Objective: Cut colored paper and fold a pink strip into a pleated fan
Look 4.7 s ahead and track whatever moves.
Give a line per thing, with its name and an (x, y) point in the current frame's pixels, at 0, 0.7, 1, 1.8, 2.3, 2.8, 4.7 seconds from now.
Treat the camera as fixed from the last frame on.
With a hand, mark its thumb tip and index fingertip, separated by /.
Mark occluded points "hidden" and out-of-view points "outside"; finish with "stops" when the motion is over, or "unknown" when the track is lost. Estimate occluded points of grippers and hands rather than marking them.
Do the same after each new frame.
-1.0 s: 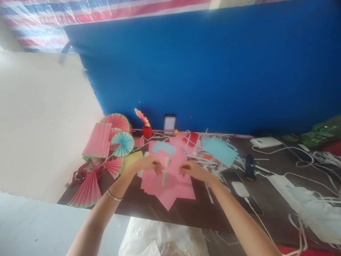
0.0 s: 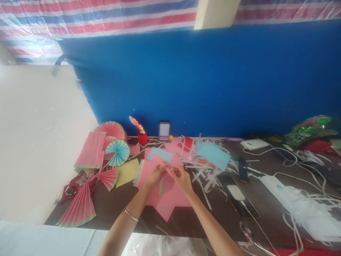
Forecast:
left hand: (166, 165)/(168, 165) (162, 161)/(164, 161) (157, 158)/(160, 159) (154, 160)/(156, 160) (152, 160)/(153, 156) (156, 162)/(158, 160) (148, 158)/(149, 155)
right hand: (172, 170)/(172, 168) (170, 170)/(168, 172) (170, 171)/(168, 173) (170, 174)/(168, 176) (172, 174)/(168, 174) (169, 175)/(166, 176) (175, 173)/(173, 176)

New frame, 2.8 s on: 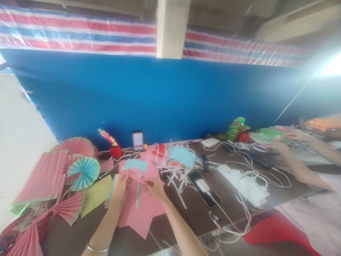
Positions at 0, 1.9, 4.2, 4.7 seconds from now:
pleated pink paper strip: (137, 178) (138, 178) (166, 162) (166, 162)
pink sheet with blue and yellow edges: (127, 193) (127, 193) (127, 197) (136, 180)
left hand: (129, 172)/(131, 170) (121, 170)/(122, 166) unknown
right hand: (143, 182)/(141, 185) (149, 179)/(147, 183) (150, 201)/(147, 188) unknown

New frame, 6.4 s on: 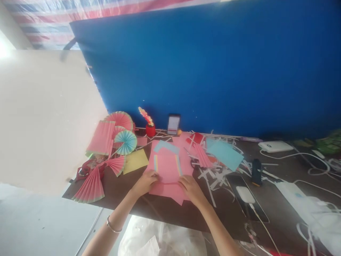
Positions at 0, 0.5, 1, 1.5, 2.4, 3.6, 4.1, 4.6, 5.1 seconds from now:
pink sheet with blue and yellow edges: (167, 169) (169, 165) (169, 166) (169, 165) (168, 164) (169, 165) (169, 165) (171, 186) (169, 176)
left hand: (155, 181)/(162, 182) (153, 177)/(159, 176) (156, 177)/(157, 178) (156, 175)/(156, 177) (155, 174)/(157, 172) (165, 191)/(168, 177) (158, 179)/(166, 175) (160, 167)/(161, 168) (155, 168)/(160, 169)
right hand: (179, 182)/(177, 184) (181, 180)/(177, 182) (180, 180)/(179, 182) (181, 178)/(184, 181) (178, 176)/(184, 180) (172, 189)/(170, 178) (184, 181)/(177, 178) (185, 173)/(183, 174) (183, 171)/(180, 174)

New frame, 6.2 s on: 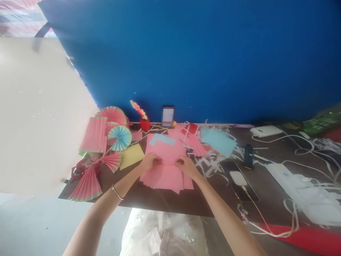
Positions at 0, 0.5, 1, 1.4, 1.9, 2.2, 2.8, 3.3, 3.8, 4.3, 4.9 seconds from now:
pink sheet with blue and yellow edges: (167, 156) (167, 163) (166, 158) (168, 156) (167, 148) (167, 159) (166, 157) stops
left hand: (162, 162)/(162, 161) (159, 161)/(158, 156) (161, 158)/(161, 156) (163, 158)/(165, 161) (152, 156)/(159, 155) (153, 167)/(157, 166) (156, 164)/(155, 165) unknown
right hand: (176, 163)/(175, 164) (179, 160)/(179, 160) (172, 160)/(171, 159) (173, 160)/(172, 163) (180, 156)/(175, 157) (175, 168)/(175, 171) (172, 163)/(172, 166) (171, 164)/(175, 164) (171, 164)/(174, 163) (174, 162)/(177, 163) (177, 172)/(176, 164)

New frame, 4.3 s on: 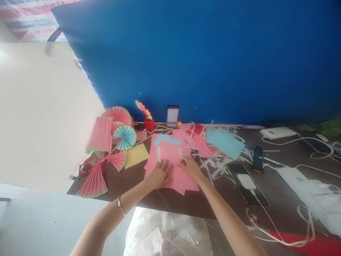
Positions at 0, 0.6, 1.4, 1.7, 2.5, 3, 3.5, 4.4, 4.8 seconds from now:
pink sheet with blue and yellow edges: (170, 155) (170, 156) (172, 158) (172, 166) (171, 157) (171, 158) (172, 159) (176, 163) (176, 165)
left hand: (169, 177)/(171, 164) (165, 172)/(170, 164) (162, 158)/(164, 159) (164, 157)/(165, 157) (156, 161)/(161, 162) (156, 165)/(159, 167) (165, 160)/(164, 161) (166, 168)/(168, 164) (167, 163)/(166, 162)
right hand: (179, 163)/(181, 164) (182, 173)/(181, 164) (182, 159)/(179, 162) (183, 158)/(183, 160) (185, 163)/(183, 167) (181, 165)/(182, 168) (182, 165)/(183, 165) (185, 170)/(185, 171) (189, 163)/(185, 163)

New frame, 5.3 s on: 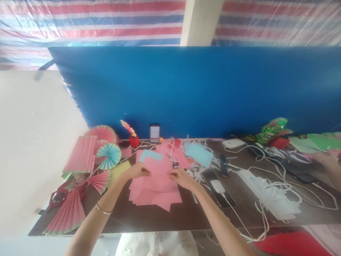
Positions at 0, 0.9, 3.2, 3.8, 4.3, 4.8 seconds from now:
pink sheet with blue and yellow edges: (160, 180) (157, 173) (157, 168) (156, 171) (160, 172) (161, 163)
left hand: (151, 175)/(151, 176) (149, 179)/(150, 180) (150, 175)/(153, 174) (153, 184)/(156, 175) (153, 173)/(155, 176) (159, 165)/(160, 169)
right hand: (170, 175)/(167, 176) (165, 179)/(163, 182) unknown

